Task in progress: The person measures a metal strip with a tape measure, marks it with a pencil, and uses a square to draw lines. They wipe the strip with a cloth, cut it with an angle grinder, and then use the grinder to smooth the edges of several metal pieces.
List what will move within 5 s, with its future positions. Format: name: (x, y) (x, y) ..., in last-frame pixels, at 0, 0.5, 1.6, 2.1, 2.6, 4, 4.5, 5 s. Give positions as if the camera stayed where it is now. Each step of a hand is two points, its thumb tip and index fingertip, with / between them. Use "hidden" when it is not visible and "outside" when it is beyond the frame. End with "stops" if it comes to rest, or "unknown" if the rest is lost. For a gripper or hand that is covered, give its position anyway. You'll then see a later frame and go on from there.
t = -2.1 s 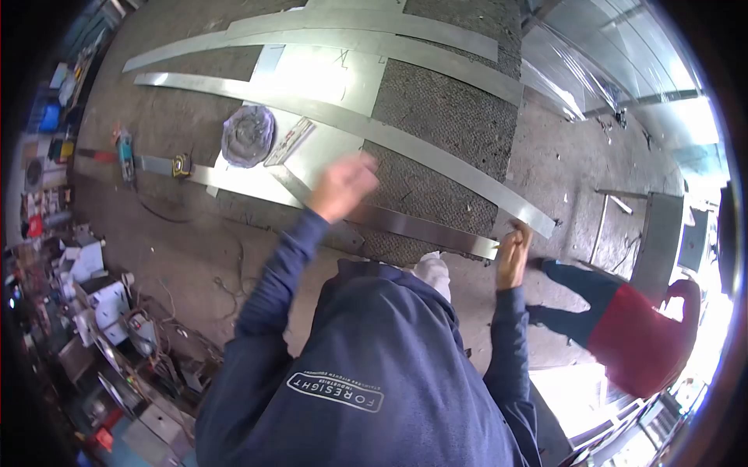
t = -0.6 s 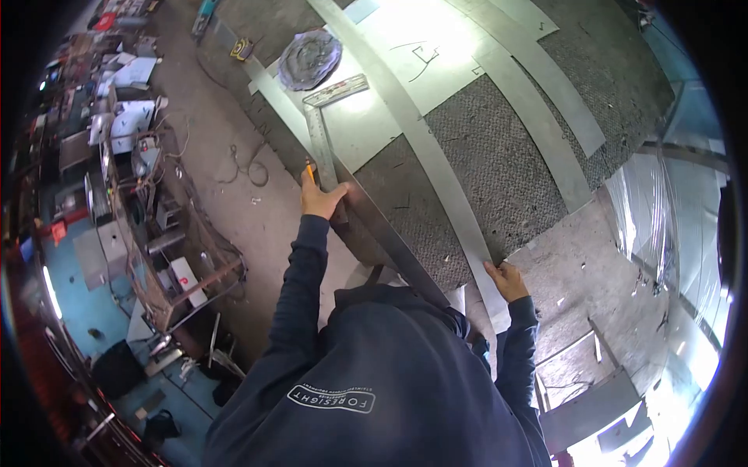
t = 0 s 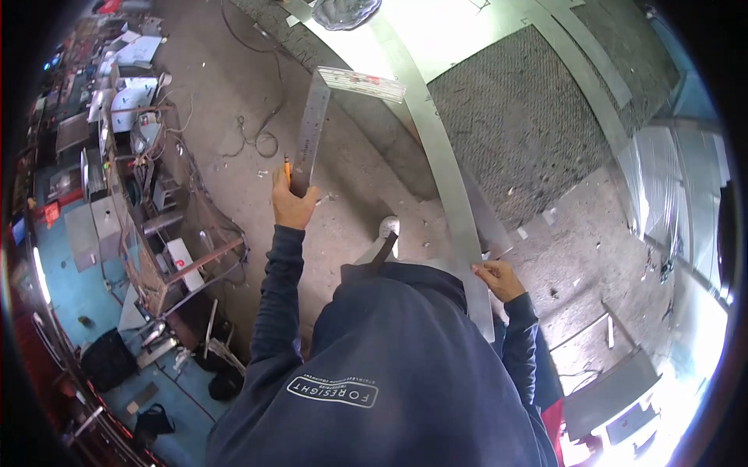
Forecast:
long steel strip: (416, 93) (420, 87) (396, 56) (400, 62) (400, 62) (400, 62) (401, 66) (389, 58)
steel try square: (314, 107) (314, 100) (412, 2) (412, 2) (412, 2) (412, 2) (412, 2) (402, 10)
yellow pencil: (288, 170) (289, 135) outside (341, 70) (397, 102) (398, 80) (424, 5) (371, 30)
yellow and black tape measure: outside outside outside (341, 88) (388, 120) (389, 113) (448, 28) (448, 23)
left hand: (311, 181)/(293, 165) (310, 160)/(298, 143) outside (328, 95)/(367, 75) (392, 131)/(409, 116) (392, 109)/(410, 96) (434, 10)/(427, 5) (380, 45)/(364, 33)
right hand: (474, 265)/(477, 269) (481, 281)/(485, 284) (450, 182)/(456, 181) (374, 111)/(381, 105) (471, 326)/(480, 321) (509, 354)/(516, 351) (470, 257)/(481, 268) (448, 272)/(472, 273)

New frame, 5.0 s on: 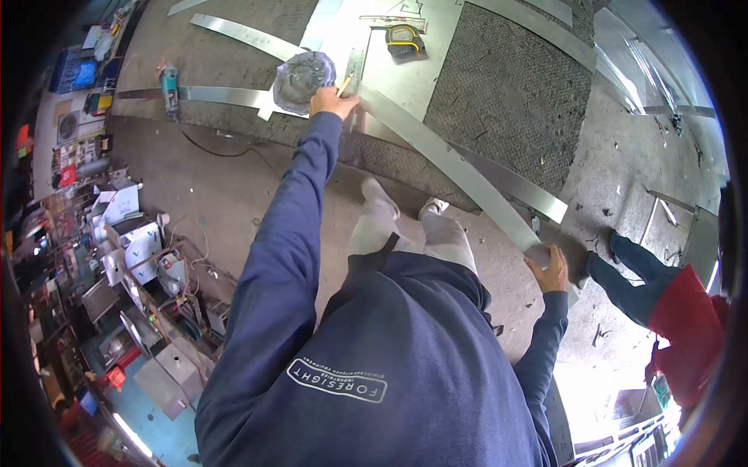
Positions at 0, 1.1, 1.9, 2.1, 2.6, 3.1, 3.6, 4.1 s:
long steel strip: (374, 103) (328, 128) (373, 141) (375, 138) (373, 138) (372, 142) (372, 141) (371, 136)
steel try square: (358, 54) (331, 64) (433, 237) (422, 236) (428, 232) (432, 232) (434, 231) (439, 229)
yellow pencil: (344, 86) (302, 73) (383, 272) (377, 274) (358, 248) (395, 250) (400, 248) (409, 244)
left hand: (361, 96)/(339, 92) (320, 83)/(299, 77) (385, 282)/(377, 261) (381, 279)/(373, 261) (364, 252)/(360, 249) (399, 247)/(402, 238) (405, 246)/(407, 236) (409, 243)/(413, 235)
right hand: (527, 256)/(546, 245) (474, 283)/(486, 273) (479, 218)/(458, 236) (450, 234)/(449, 234) (454, 231)/(446, 242) (453, 237)/(446, 247) stops

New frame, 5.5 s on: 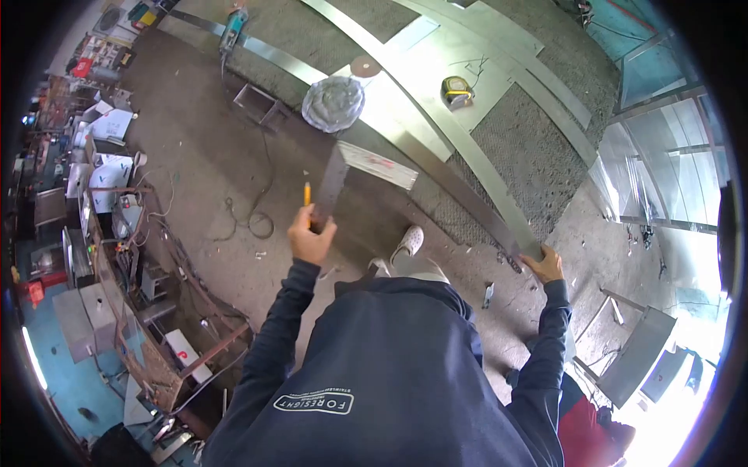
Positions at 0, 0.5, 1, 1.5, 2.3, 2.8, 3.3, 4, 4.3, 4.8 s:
long steel strip: (409, 79) (422, 112) (422, 112) (423, 122) (410, 159) (429, 161) stops
steel try square: (334, 173) (302, 145) (327, 72) (304, 64) (368, 82) (386, 83) stops
yellow pencil: (307, 194) (281, 173) (299, 92) (280, 82) (332, 85) (350, 81) (355, 86) (354, 88) (353, 88) (344, 78)
left hand: (331, 219)/(316, 205) (309, 186)/(292, 176) (324, 106)/(309, 96) (303, 91)/(290, 85) (348, 106)/(340, 90) (357, 100)/(355, 79) (363, 105)/(361, 82) (363, 106)/(361, 84) (362, 107)/(360, 83) (356, 92)/(352, 69)
right hand: (519, 254)/(532, 247) (556, 226)/(566, 226) (455, 138)/(475, 116) (457, 134)/(473, 117) (421, 76)/(417, 104) (406, 81)/(403, 96) (408, 71)/(393, 91) stops

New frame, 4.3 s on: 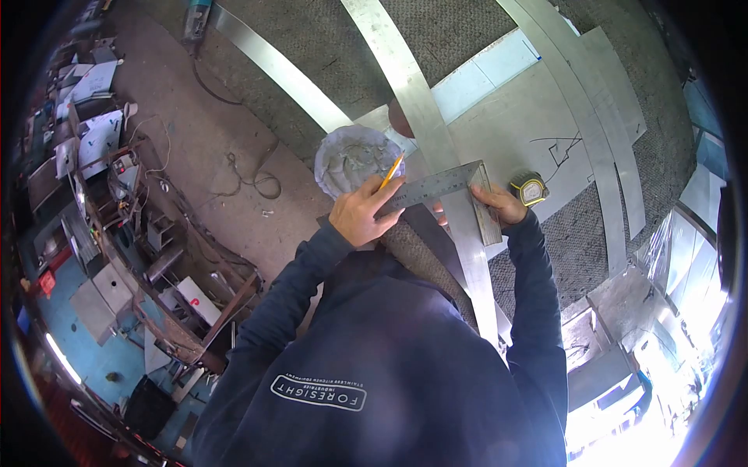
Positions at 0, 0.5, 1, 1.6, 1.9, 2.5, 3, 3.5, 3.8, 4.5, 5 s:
long steel strip: (462, 218) (462, 217) (461, 217) (462, 218) (462, 220) (461, 220) (462, 221) (463, 223) (463, 220) (464, 201) (477, 148)
steel try square: (445, 182) (445, 184) (454, 182) (451, 191) (452, 190) (452, 190) (451, 192) (453, 194) (454, 193) (447, 196) (366, 223)
yellow pencil: (390, 173) (380, 171) (444, 172) (421, 170) (428, 175) (423, 183) (422, 187) (423, 191) (430, 192) (374, 185) (296, 208)
left hand: (398, 209)/(402, 175) (395, 197)/(395, 163) (416, 185)/(441, 163) (410, 183)/(426, 164) (415, 185)/(423, 175) (411, 191)/(415, 183) (410, 195)/(415, 187) (410, 198)/(414, 191) (422, 200)/(427, 193) (392, 220)/(394, 194) (314, 236)/(298, 212)
right hand: (476, 180)/(446, 187) (475, 182)/(446, 189) (471, 186)/(445, 191) (479, 195)/(451, 196) (478, 194)/(450, 198) (477, 195)/(450, 198) (476, 196)/(450, 198) (480, 198)/(452, 200) (478, 199)/(452, 200) (479, 206)/(473, 206) (396, 231)/(389, 227)

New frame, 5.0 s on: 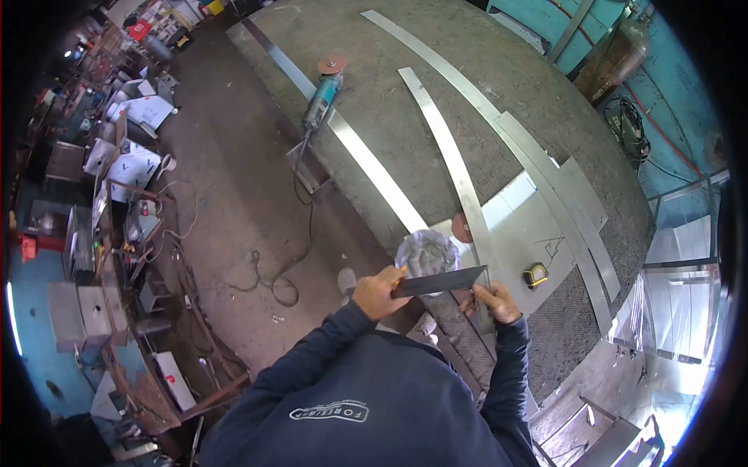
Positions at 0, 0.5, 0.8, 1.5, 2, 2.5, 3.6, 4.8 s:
long steel strip: (491, 269) (491, 269) (491, 226) (473, 269) (469, 270) (468, 267) (469, 266) (465, 260)
steel try square: (453, 280) (318, 200) (317, 158) (422, 129) (419, 128) (418, 125) (418, 124) (425, 118)
yellow pencil: (401, 270) (263, 233) (261, 192) (365, 144) (366, 138) (366, 135) (367, 134) (393, 106)
left hand: (408, 294)/(404, 272) (275, 235)/(264, 218) (272, 188)/(263, 172) (379, 142)/(373, 127) (380, 141)/(372, 125) (380, 137)/(372, 121) (379, 131)/(374, 119) (396, 93)/(401, 88)
right hand: (476, 280)/(465, 286) (408, 170)/(404, 175) (447, 129)/(457, 133) (443, 111)/(429, 127) (438, 111)/(424, 125) (435, 108)/(422, 122) stops

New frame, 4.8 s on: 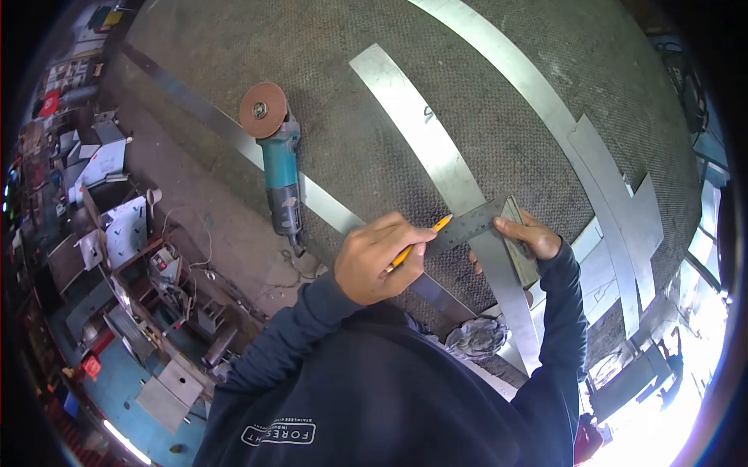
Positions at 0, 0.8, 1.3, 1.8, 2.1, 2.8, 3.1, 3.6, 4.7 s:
long steel strip: (512, 301) (509, 316) (536, 353) (433, 344) (393, 319) (404, 314) (410, 313) (409, 309) (425, 306)
steel try square: (473, 222) (416, 194) (406, 74) (391, 98) stops
yellow pencil: (418, 242) (359, 232) (370, 80) (365, 90) stops
teal angle grinder: (280, 167) (280, 167) (280, 167) (283, 149) (228, 244) (285, 285) (294, 291) (294, 290) (301, 286)
left hand: (423, 239)/(433, 227) (386, 254)/(374, 233) (405, 120)/(379, 74) (304, 159)/(264, 139) (216, 245)/(239, 217) (283, 287)/(286, 271) (294, 294)/(290, 284) (302, 290)/(295, 282) (307, 283)/(306, 269)
right hand: (499, 216)/(476, 226) (521, 225)/(481, 220) (512, 318)/(532, 305) (372, 269)/(400, 249) (322, 258)/(337, 237) (316, 247)/(333, 233) (323, 259)/(342, 235) (321, 263)/(346, 227) (324, 255)/(347, 235)

